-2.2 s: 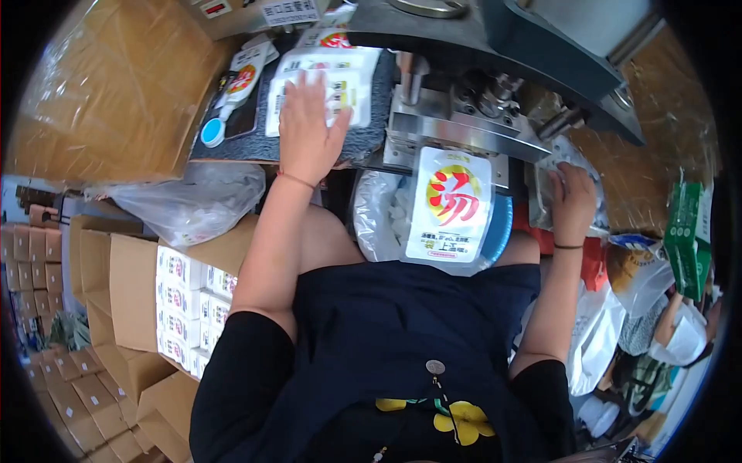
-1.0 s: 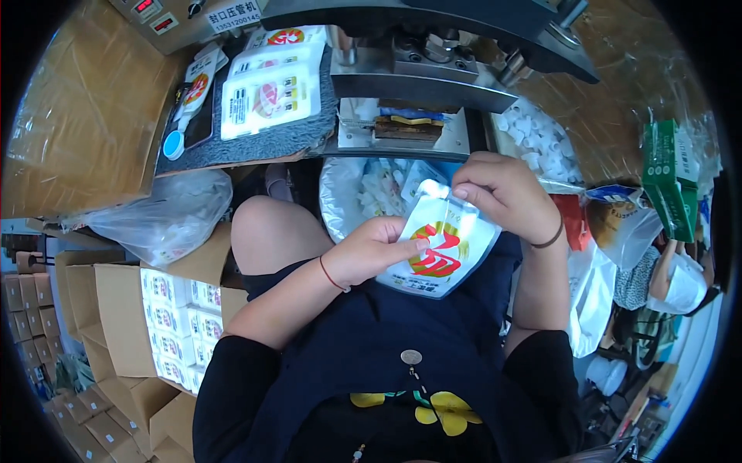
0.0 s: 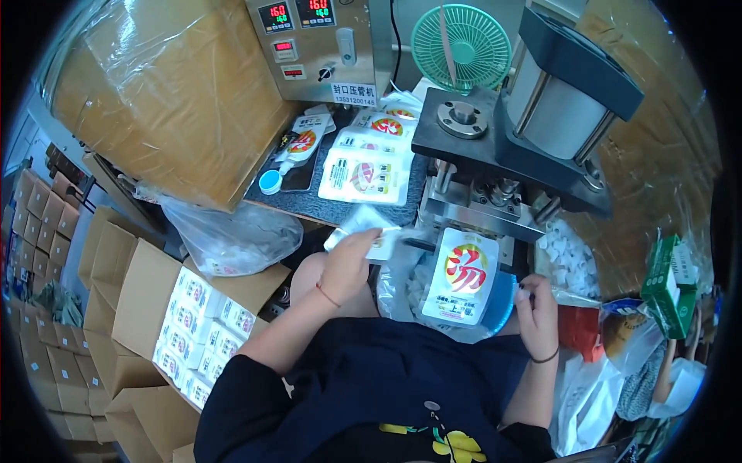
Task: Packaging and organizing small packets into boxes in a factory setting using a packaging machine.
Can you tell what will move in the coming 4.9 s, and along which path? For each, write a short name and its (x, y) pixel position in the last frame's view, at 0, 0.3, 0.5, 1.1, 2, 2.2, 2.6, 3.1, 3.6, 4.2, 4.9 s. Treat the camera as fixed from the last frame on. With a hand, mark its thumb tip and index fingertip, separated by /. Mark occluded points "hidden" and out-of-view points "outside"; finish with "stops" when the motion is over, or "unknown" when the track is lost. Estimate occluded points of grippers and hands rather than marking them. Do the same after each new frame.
white printed pouch: (365, 235) (434, 292) (458, 309) (478, 323) hidden hidden hidden hidden hidden hidden hidden
white printed pouch: hidden hidden hidden (383, 178) (379, 220) (413, 250) (465, 310) (462, 274) (428, 261) hidden hidden
white printed pouch: hidden hidden hidden hidden hidden hidden hidden (377, 175) (373, 206) (449, 327) (462, 272)
white plastic spout: (524, 292) (514, 260) (488, 271) (501, 280) hidden hidden hidden hidden hidden hidden hidden
white plastic spout: hidden hidden hidden hidden (556, 264) (557, 268) (495, 267) hidden hidden hidden hidden
left hand: (380, 252)/(384, 235) (436, 298)/(427, 296) (454, 310)/(454, 316) (472, 324)/(477, 326) (383, 241)/(393, 219) (397, 255)/(404, 251) (457, 303)/(459, 309) (459, 266)/(467, 261) (363, 224)/(376, 206) (426, 300)/(431, 302) (458, 267)/(467, 257)
right hand: (519, 294)/(520, 288) (506, 262)/(505, 254) (491, 269)/(492, 265) (504, 278)/(504, 270) (552, 268)/(561, 258) (557, 268)/(561, 255) (499, 269)/(502, 264) (548, 260)/(552, 242) (539, 259)/(546, 249) (462, 285)/(472, 280) (548, 259)/(552, 248)

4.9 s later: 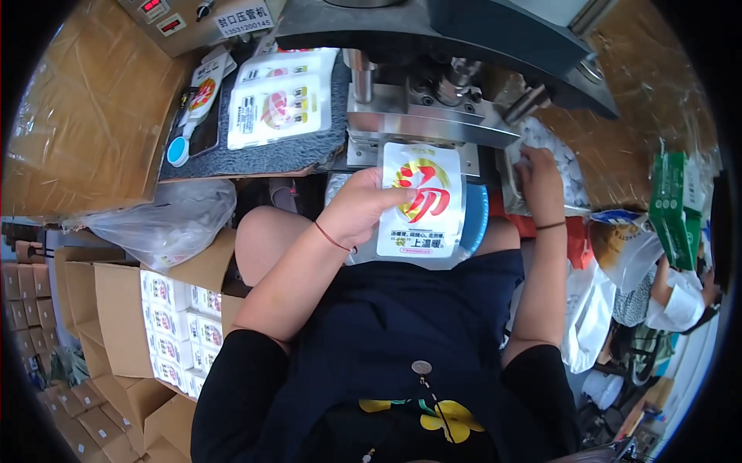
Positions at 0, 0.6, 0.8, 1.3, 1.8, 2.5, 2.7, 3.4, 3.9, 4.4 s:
white printed pouch: (276, 113) (351, 187) (410, 228) (430, 218) (421, 198) hidden hidden hidden hidden hidden
white printed pouch: hidden hidden hidden (283, 111) (282, 107) (437, 257) (447, 268) (423, 202) (420, 197) hidden
white printed pouch: hidden hidden hidden hidden hidden hidden hidden (275, 114) (331, 162) (430, 257)
white plastic spout: hidden (479, 197) (451, 174) (439, 152) hidden hidden hidden hidden hidden hidden
white plastic spout: hidden hidden hidden hidden hidden hidden hidden hidden (541, 178) (462, 193)
left hand: (415, 193)/(423, 177) (340, 197)/(344, 187) (404, 232)/(400, 227) (426, 225)/(436, 211) (312, 144)/(296, 108) (428, 247)/(424, 247) (438, 261)/(441, 266) (414, 197)/(419, 184) (306, 186)/(315, 168) (423, 248)/(427, 252)
right hand: (523, 165)/(525, 152) (488, 196)/(489, 187) (460, 182)/(458, 170) (541, 168)/(543, 149) (535, 167)/(533, 153) (486, 211)/(479, 200) (497, 234)/(493, 230) (516, 177)/(517, 158) (538, 182)/(534, 169) (463, 190)/(466, 183)

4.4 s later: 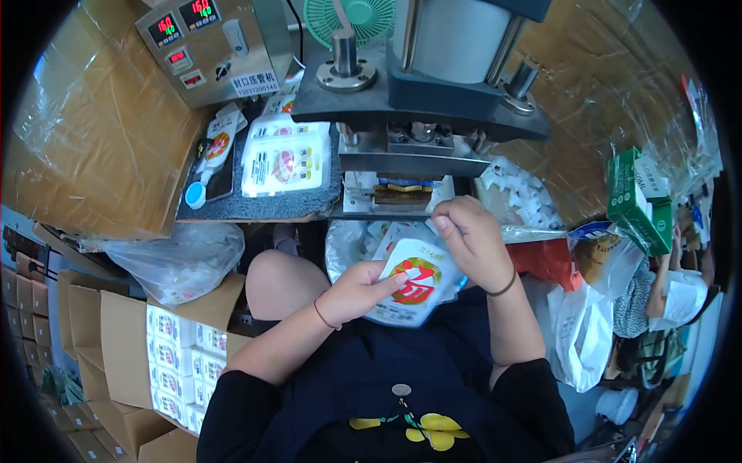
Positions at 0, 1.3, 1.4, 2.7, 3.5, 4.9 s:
white printed pouch: (412, 281) (402, 257) (402, 253) hidden hidden hidden
white printed pouch: hidden hidden (284, 166) (405, 296) (362, 310) (426, 291)
white plastic spout: (435, 226) (405, 199) (405, 199) hidden hidden hidden
white plastic spout: hidden hidden hidden (428, 269) hidden (439, 237)
left hand: (408, 277)/(413, 283) (401, 248)/(411, 241) (399, 251)/(409, 245) (399, 297)/(410, 296) (351, 328)/(361, 316) (417, 305)/(430, 294)
right hand: (435, 223)/(438, 217) (495, 209)/(501, 197) (497, 206)/(505, 193) (425, 277)/(425, 273) (413, 236)/(413, 224) (467, 218)/(461, 207)

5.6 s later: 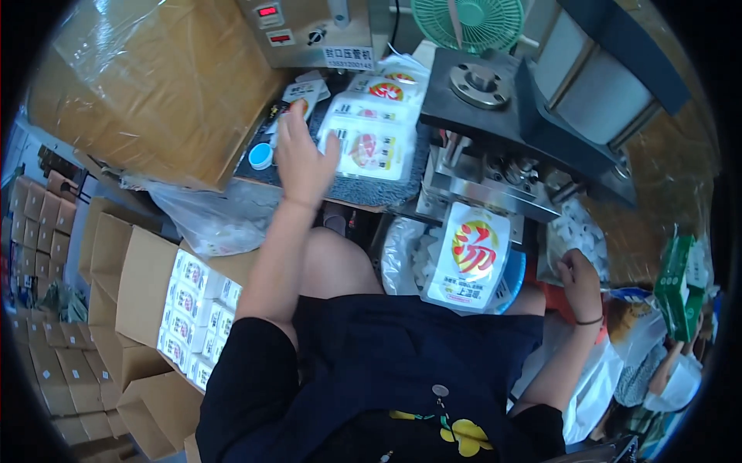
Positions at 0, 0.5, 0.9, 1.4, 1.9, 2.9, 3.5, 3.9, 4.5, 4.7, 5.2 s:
white printed pouch: hidden (362, 149) (364, 149) (451, 273) (474, 301) (471, 258) hidden hidden hidden hidden hidden
white printed pouch: hidden hidden hidden hidden (360, 151) (419, 252) (473, 303) (467, 260) (477, 279) (477, 279) hidden
white printed pouch: hidden hidden hidden hidden hidden hidden hidden (353, 148) (404, 229) (438, 275) (476, 313)
crumpled spouted pouch: (297, 109) (287, 138) hidden hidden hidden hidden hidden hidden hidden hidden hidden
white plastic spout: (488, 230) (483, 210) hidden hidden hidden hidden hidden hidden hidden hidden hidden
white plastic spout: hidden hidden (576, 260) (510, 258) (495, 247) hidden hidden hidden hidden hidden hidden
white plastic spout: hidden hidden hidden hidden hidden (516, 255) (492, 243) hidden hidden hidden hidden
white plastic spout: hidden hidden hidden hidden hidden hidden hidden hidden hidden (563, 241) (505, 264)
left hand: (333, 138)/(306, 106) (300, 187)/(301, 174) (392, 186)/(382, 144) (441, 276)/(433, 275) (467, 305)/(478, 295) (409, 251)/(406, 250) (462, 306)/(473, 296) (456, 241)/(456, 220) (392, 230)/(398, 230) (429, 272)/(428, 267) (466, 313)/(476, 309)
right hand: (564, 265)/(565, 263) (564, 265)/(563, 262) (576, 258)/(575, 254) (513, 253)/(513, 252) (541, 237)/(542, 223) (523, 257)/(521, 249) (553, 232)/(553, 215) (549, 227)/(560, 208) (561, 237)/(567, 229) (561, 247)/(567, 233) (531, 263)/(521, 247)

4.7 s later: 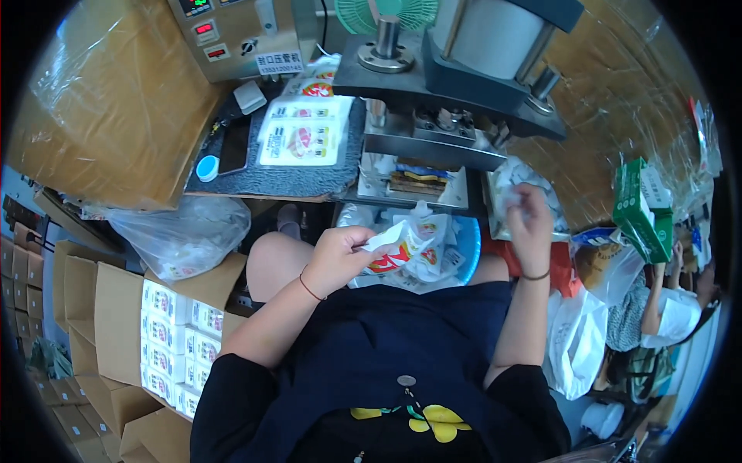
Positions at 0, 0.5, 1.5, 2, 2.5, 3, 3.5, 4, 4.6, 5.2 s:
white printed pouch: (392, 250) (436, 280) (415, 224) hidden hidden hidden hidden hidden hidden hidden
white printed pouch: hidden (302, 144) (357, 218) (435, 275) (416, 227) (423, 228) hidden hidden hidden hidden
white printed pouch: hidden hidden hidden hidden (302, 139) (354, 202) (407, 273) (423, 230) (413, 230) (413, 230)
white printed pouch: hidden hidden hidden hidden hidden hidden hidden hidden (307, 132) (348, 204)
white plastic spout: (511, 199) (457, 230) hidden hidden hidden hidden hidden hidden hidden hidden
left hand: (384, 250)/(382, 247) (427, 283)/(438, 279) (346, 226)/(351, 226) (429, 272)/(439, 272) (394, 197)/(394, 186) (343, 213)/(345, 208) (412, 266)/(421, 266) (417, 226)/(425, 220) (320, 138)/(307, 116) (337, 217)/(337, 202)
right hand: (511, 204)/(514, 191) (481, 222)/(468, 209) (457, 237)/(459, 220) (455, 218)/(450, 213) (503, 198)/(505, 191) (508, 223)/(509, 211) (438, 224)/(438, 223) (503, 196)/(508, 181) (511, 197)/(516, 182) (506, 208)/(503, 201)

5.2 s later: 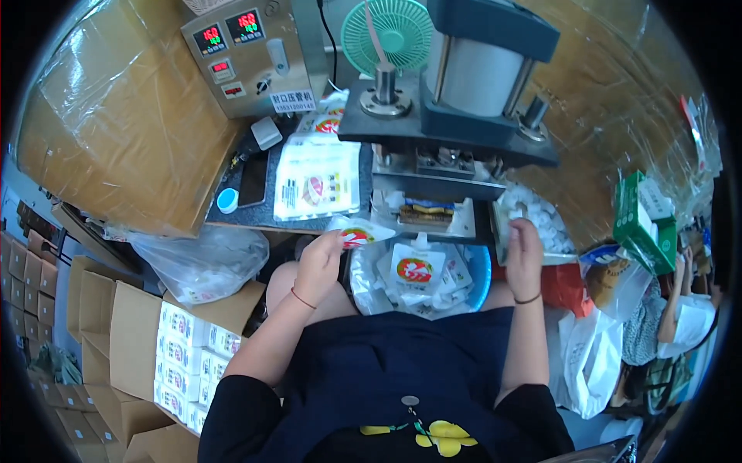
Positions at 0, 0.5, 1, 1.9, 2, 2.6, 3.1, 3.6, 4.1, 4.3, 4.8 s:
white printed pouch: (359, 234) (435, 305) (425, 256) hidden hidden hidden hidden hidden hidden hidden hidden
white printed pouch: hidden hidden (314, 191) (426, 289) (429, 295) (424, 259) (425, 253) hidden hidden hidden hidden
white printed pouch: hidden hidden hidden hidden hidden (311, 188) (357, 237) (438, 300) (424, 257) stops
white printed pouch: hidden hidden hidden hidden hidden hidden hidden hidden (312, 188) (313, 188) (405, 273)
white plastic spout: (515, 218) (455, 258) hidden hidden hidden hidden hidden hidden hidden hidden hidden
white plastic spout: hidden hidden hidden hidden hidden hidden (483, 242) (455, 258) hidden hidden hidden
left hand: (349, 246)/(349, 233) (432, 296)/(438, 297) (422, 251)/(430, 242) (423, 283)/(424, 284) (428, 284)/(433, 287) (413, 238)/(413, 227) (342, 237)/(352, 233) (428, 289)/(436, 294) (415, 245)/(422, 236) (336, 204)/(326, 172) (402, 275)/(398, 273)
right hand: (511, 233)/(508, 226) (458, 253)/(453, 248) (511, 224)/(508, 215) (445, 246)/(444, 234) (452, 249)/(450, 239) (508, 223)/(508, 208) (495, 238)/(496, 236) (456, 252)/(452, 247) (510, 223)/(511, 206) (521, 214)/(522, 198) (452, 239)/(449, 231)

